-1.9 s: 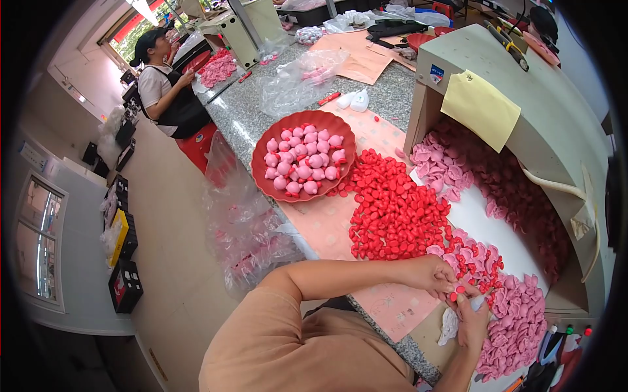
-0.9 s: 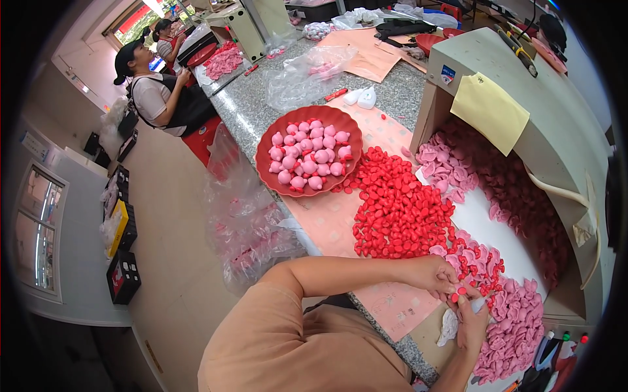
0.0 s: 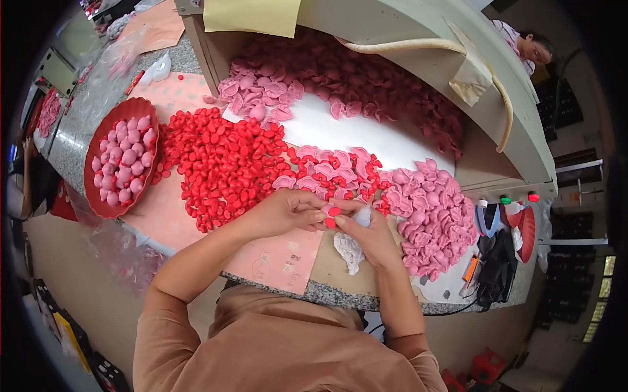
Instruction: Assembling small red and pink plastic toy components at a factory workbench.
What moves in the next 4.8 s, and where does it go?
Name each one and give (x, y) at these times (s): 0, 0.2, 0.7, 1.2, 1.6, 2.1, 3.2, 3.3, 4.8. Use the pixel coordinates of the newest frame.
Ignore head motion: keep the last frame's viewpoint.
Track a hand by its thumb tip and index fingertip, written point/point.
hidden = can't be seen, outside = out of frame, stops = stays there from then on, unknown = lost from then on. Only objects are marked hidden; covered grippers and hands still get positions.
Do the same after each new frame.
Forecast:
small translucent glue bottle: (363, 217) (363, 216) (364, 216) (364, 218) (359, 226) (353, 229) (346, 229) (346, 230) (356, 219)
left hand: (320, 215)/(328, 211) (320, 216)/(328, 211) (322, 214)/(331, 205) (322, 210)/(331, 200) (322, 206)/(331, 198) (320, 207)/(328, 196) (315, 207)/(323, 195) (315, 208)/(323, 196) (312, 212)/(320, 203)

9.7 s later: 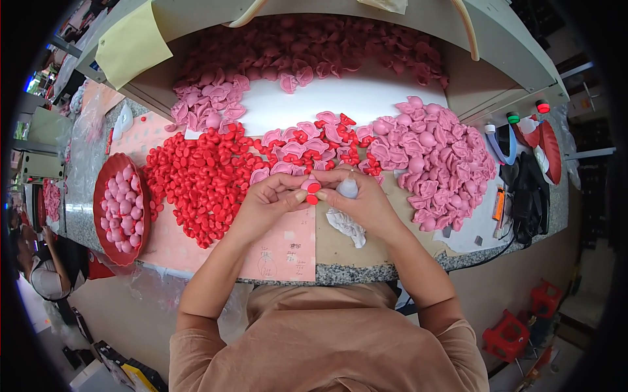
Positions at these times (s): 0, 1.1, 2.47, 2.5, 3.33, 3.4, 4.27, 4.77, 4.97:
round pink toy with red feet: (312, 189) (311, 181) (306, 180) (304, 180) (140, 193) (125, 206) hidden hidden hidden
small translucent glue bottle: (347, 188) (344, 195) (348, 201) (350, 200) (390, 196) (394, 196) (421, 222) (430, 227) (430, 225)
pink half shell with red feet: hidden hidden hidden hidden (360, 166) (360, 166) (360, 166) (348, 167) (343, 168)
right hand: (323, 196)/(318, 178) (320, 198)/(314, 168) (320, 206)/(322, 165) (322, 205)/(325, 164) (375, 195)/(374, 158) (380, 195)/(379, 158) (415, 222)/(409, 189) (422, 233)/(414, 196) (424, 226)/(414, 196)

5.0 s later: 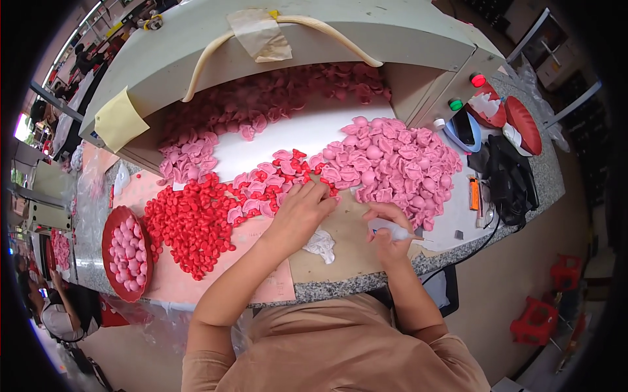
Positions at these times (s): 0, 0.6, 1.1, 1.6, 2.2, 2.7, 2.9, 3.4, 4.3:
small translucent glue bottle: (390, 229) (326, 205) (298, 210) (313, 192) (321, 194) (316, 197) stops
pink half shell with red feet: (309, 196) (297, 200) (280, 195) (276, 211) (284, 214) stops
left hand: (329, 214)/(336, 202) (283, 211)/(281, 188) (269, 206)/(265, 184) (245, 202)/(267, 188) (259, 205)/(282, 198) stops
right hand: (380, 231)/(371, 207) (299, 202)/(295, 194) (279, 214)/(276, 194) (302, 205)/(304, 186) (316, 197)/(327, 186) (304, 201)/(319, 191) (304, 202)/(318, 192) unknown

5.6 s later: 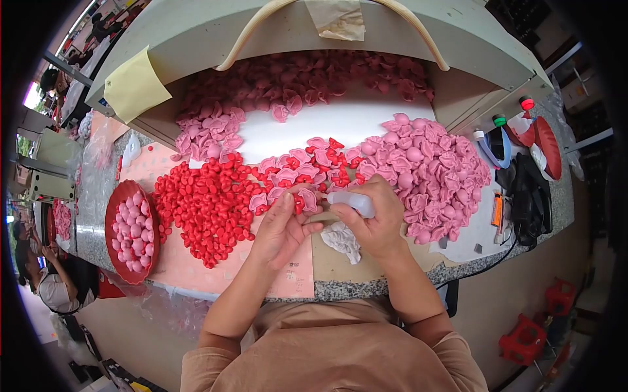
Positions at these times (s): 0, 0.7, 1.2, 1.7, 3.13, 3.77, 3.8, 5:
left hand: (285, 194)/(306, 185) (285, 194)/(299, 177) (286, 195)/(297, 175) (292, 197)/(300, 175) (296, 199)/(298, 174) (295, 200)/(297, 174) (295, 199)/(297, 174) (292, 196)/(309, 180)

